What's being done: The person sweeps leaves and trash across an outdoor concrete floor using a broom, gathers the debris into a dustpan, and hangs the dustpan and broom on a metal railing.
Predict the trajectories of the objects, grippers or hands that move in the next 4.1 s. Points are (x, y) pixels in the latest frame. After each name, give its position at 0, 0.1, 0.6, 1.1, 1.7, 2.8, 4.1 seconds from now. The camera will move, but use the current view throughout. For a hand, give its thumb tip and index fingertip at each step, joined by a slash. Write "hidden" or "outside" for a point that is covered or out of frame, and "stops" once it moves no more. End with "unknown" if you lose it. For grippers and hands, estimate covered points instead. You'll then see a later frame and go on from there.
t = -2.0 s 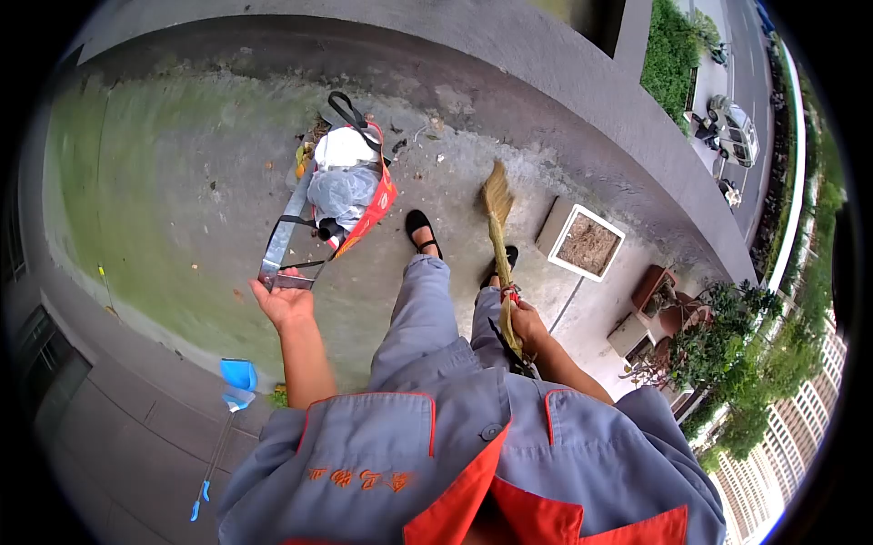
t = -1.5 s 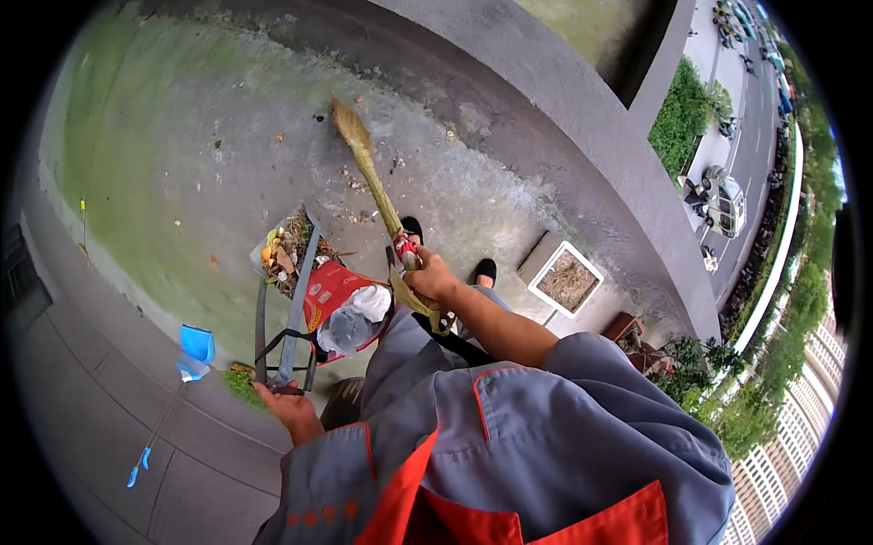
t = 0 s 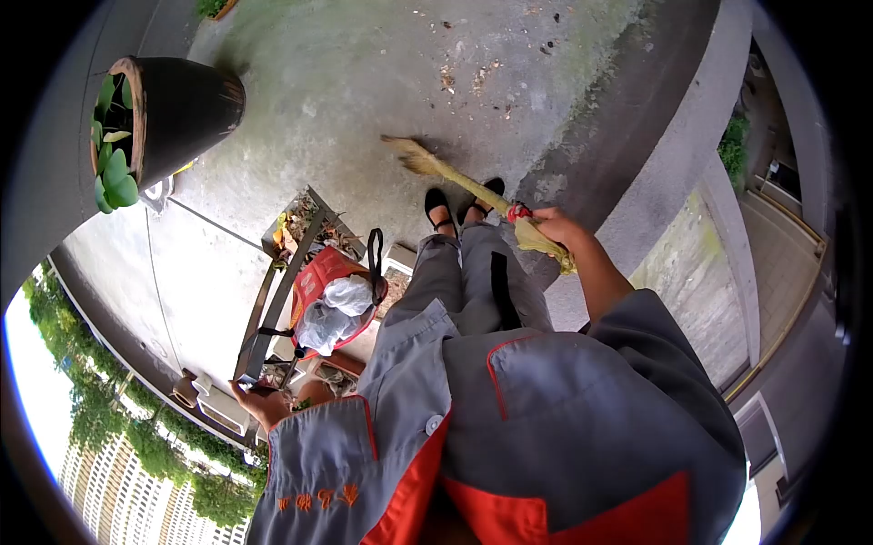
straw broom: (475, 189) (498, 156) (419, 195) (477, 84) (387, 48) outside hidden
long-handled metal dustpan with red bag: (303, 270) (301, 274) (300, 292) (311, 272) (307, 216) (239, 26) outside
left hand: (230, 380)/(246, 378) (237, 381)/(250, 379) (250, 405)/(263, 397) (251, 415)/(271, 404) (238, 365)/(256, 357) (128, 128)/(147, 124) unknown
right hand: (531, 224)/(524, 220) (549, 205)/(545, 201) (491, 237)/(484, 238) (542, 113)/(538, 119) (437, 69)/(428, 71) outside outside

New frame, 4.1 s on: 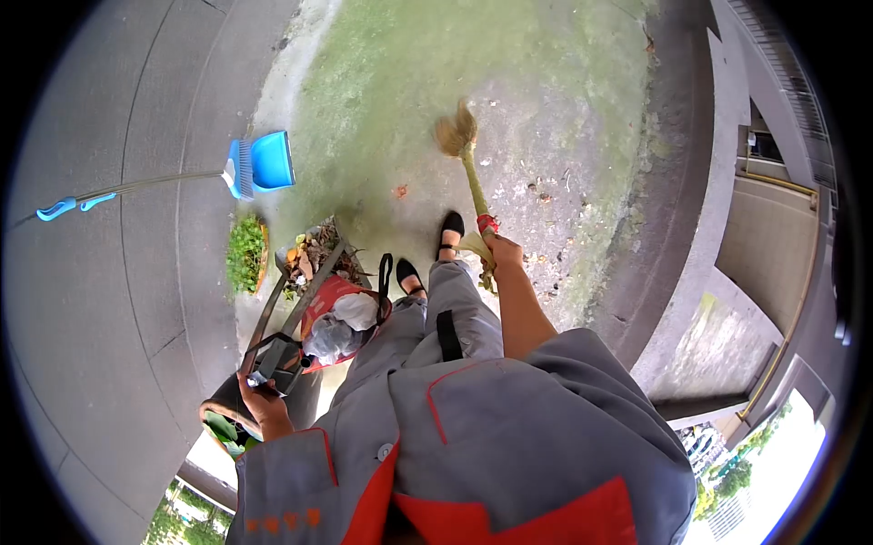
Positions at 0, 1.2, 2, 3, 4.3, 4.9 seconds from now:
straw broom: (475, 184) (542, 160) (585, 193) (675, 110) (683, 188) (672, 283)
long-handled metal dustpan with red bag: (314, 293) (334, 109) (431, 54) (626, 46) (681, 113) (687, 164)
left hand: (240, 376)/(251, 366) (228, 117)/(238, 125) outside/(343, 6) outside (696, 43)/(685, 42) (714, 97)/(705, 92)
right hand: (487, 237)/(485, 238) (511, 216)/(519, 218) (534, 236)/(535, 239) (665, 126)/(662, 128) (661, 177)/(652, 187) (654, 279)/(646, 288)

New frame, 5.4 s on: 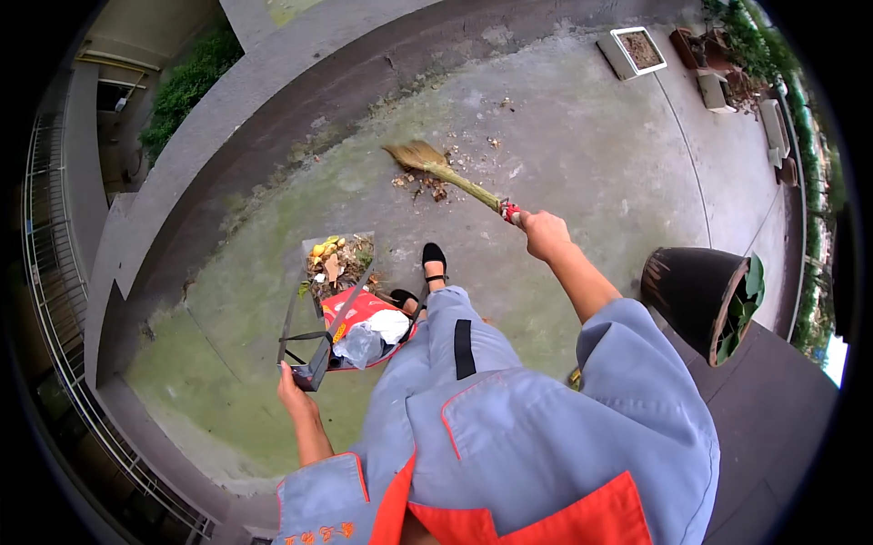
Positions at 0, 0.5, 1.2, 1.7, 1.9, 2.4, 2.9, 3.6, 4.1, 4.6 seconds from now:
straw broom: (464, 184) (492, 212) (557, 206) (577, 171) (574, 118) (541, 118) (495, 157) (474, 119) (481, 122) (478, 177)
long-handled metal dustpan with red bag: (341, 297) (352, 297) (344, 278) (373, 218) (390, 214) (410, 237) (397, 247) (387, 255) (390, 251) (393, 260)
left hand: (282, 363)/(295, 372) (295, 330)/(307, 339) (283, 391)/(295, 401) (274, 302)/(289, 310) (298, 280)/(308, 295) (352, 272)/(358, 294) (374, 263)/(382, 282) (359, 269)/(363, 289) stops
right hand: (535, 234)/(531, 225) (549, 275)/(545, 264) (601, 269)/(601, 257) (624, 251)/(625, 238) (609, 174)/(609, 169) (631, 175)/(624, 166) (601, 189)/(586, 175) (588, 134)/(570, 123) (595, 132)/(577, 123) (578, 187)/(566, 179)

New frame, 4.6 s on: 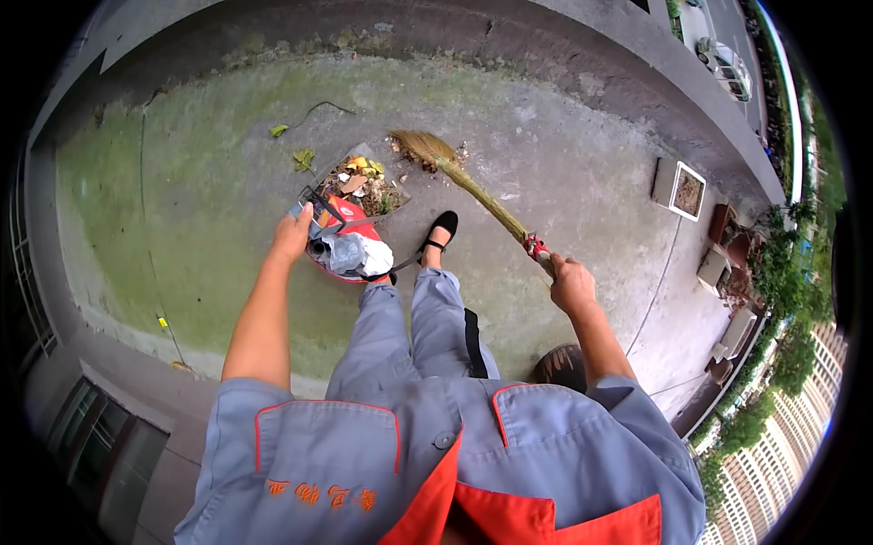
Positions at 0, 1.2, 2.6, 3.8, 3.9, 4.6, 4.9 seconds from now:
straw broom: (483, 199) (476, 202) (510, 258) (440, 210) (445, 194) (423, 226) (401, 240)
long-handled metal dustpan with red bag: (348, 215) (343, 221) (338, 225) (330, 207) (330, 214) (304, 305) (305, 330)
left hand: (309, 203)/(300, 222) (316, 205)/(308, 221) (321, 205)/(308, 211) (311, 208)/(306, 212) (309, 206)/(304, 213) (289, 318)/(295, 324) (285, 334)/(293, 340)
right hand: (561, 279)/(557, 264) (536, 294)/(533, 279) (521, 331)/(526, 324) (562, 280)/(543, 250) (564, 269)/(544, 238) (531, 288)/(509, 260) (483, 279)/(468, 259)

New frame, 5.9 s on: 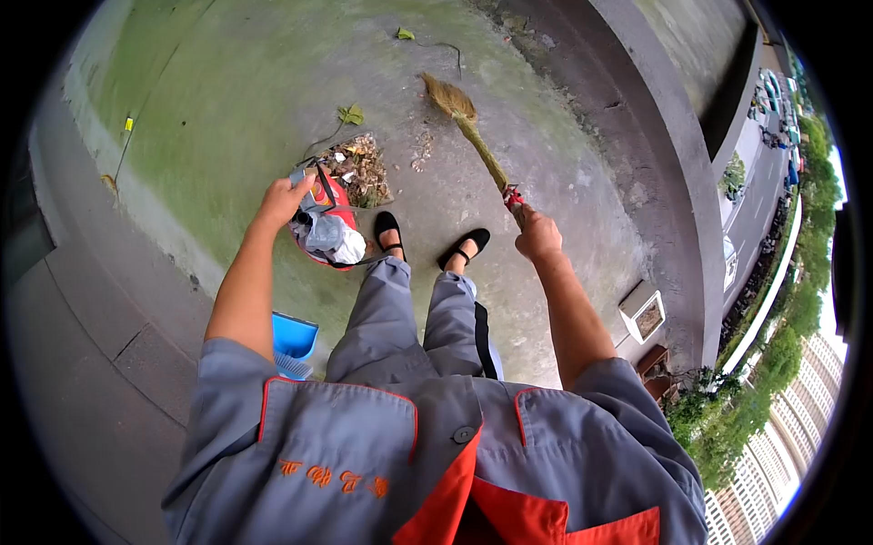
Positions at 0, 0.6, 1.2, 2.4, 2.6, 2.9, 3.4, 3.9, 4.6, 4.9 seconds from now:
straw broom: (486, 155) (453, 215) (407, 269) (532, 239) (534, 221) (488, 178) (448, 235) (389, 308) (521, 120) (357, 35)
long-handled metal dustpan with red bag: (338, 193) (331, 200) (309, 214) (314, 259) (330, 273) (326, 298) (318, 301) (304, 307) (274, 311) (225, 316)
left hand: (311, 179)/(302, 194) (311, 174)/(296, 191) (277, 231)/(281, 237) (230, 302)/(242, 306) (243, 330)/(255, 327) (266, 330)/(278, 330) (291, 312)/(295, 334) (285, 312)/(289, 329) (232, 395)/(244, 404) (173, 467)/(183, 465)
right hand: (529, 235)/(524, 212) (488, 301)/(486, 283) (531, 371)/(518, 338) (597, 350)/(597, 324) (599, 308)/(598, 282) (572, 239)/(559, 220) (543, 296)/(528, 278) (497, 360)/(485, 334) (551, 180)/(553, 172) (376, 48)/(382, 49)

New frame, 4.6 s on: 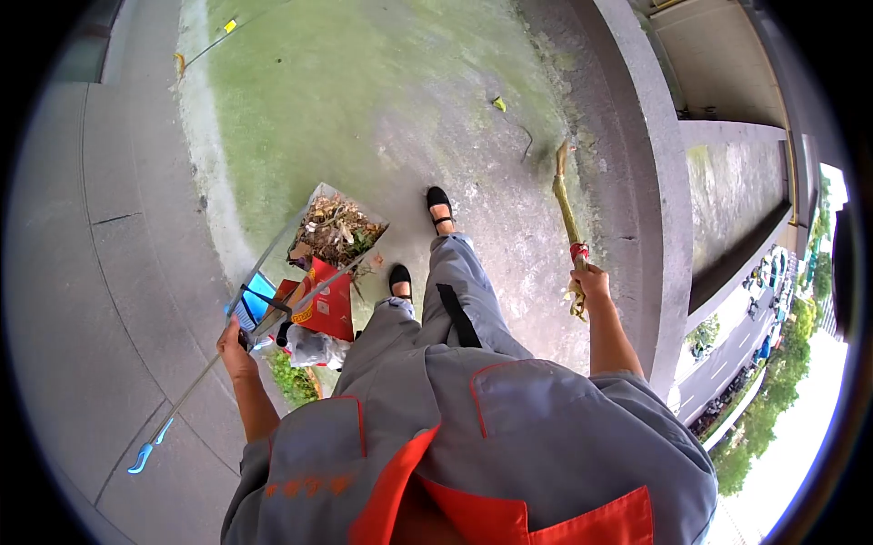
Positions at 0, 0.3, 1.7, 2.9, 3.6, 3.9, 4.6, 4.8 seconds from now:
straw broom: (569, 221) (495, 99) (243, 58) outside outside outside (126, 4) (125, 14)
long-handled metal dustpan with red bag: (319, 266) (274, 244) (174, 226) (138, 40) (125, 18) (121, 36) (122, 61) (117, 61)
left hand: (234, 318)/(240, 333) (134, 353)/(147, 357) (94, 373)/(104, 373) unknown
right hand: (570, 271)/(573, 266) (503, 117)/(505, 119) (296, 41)/(295, 41) outside outside outside outside outside

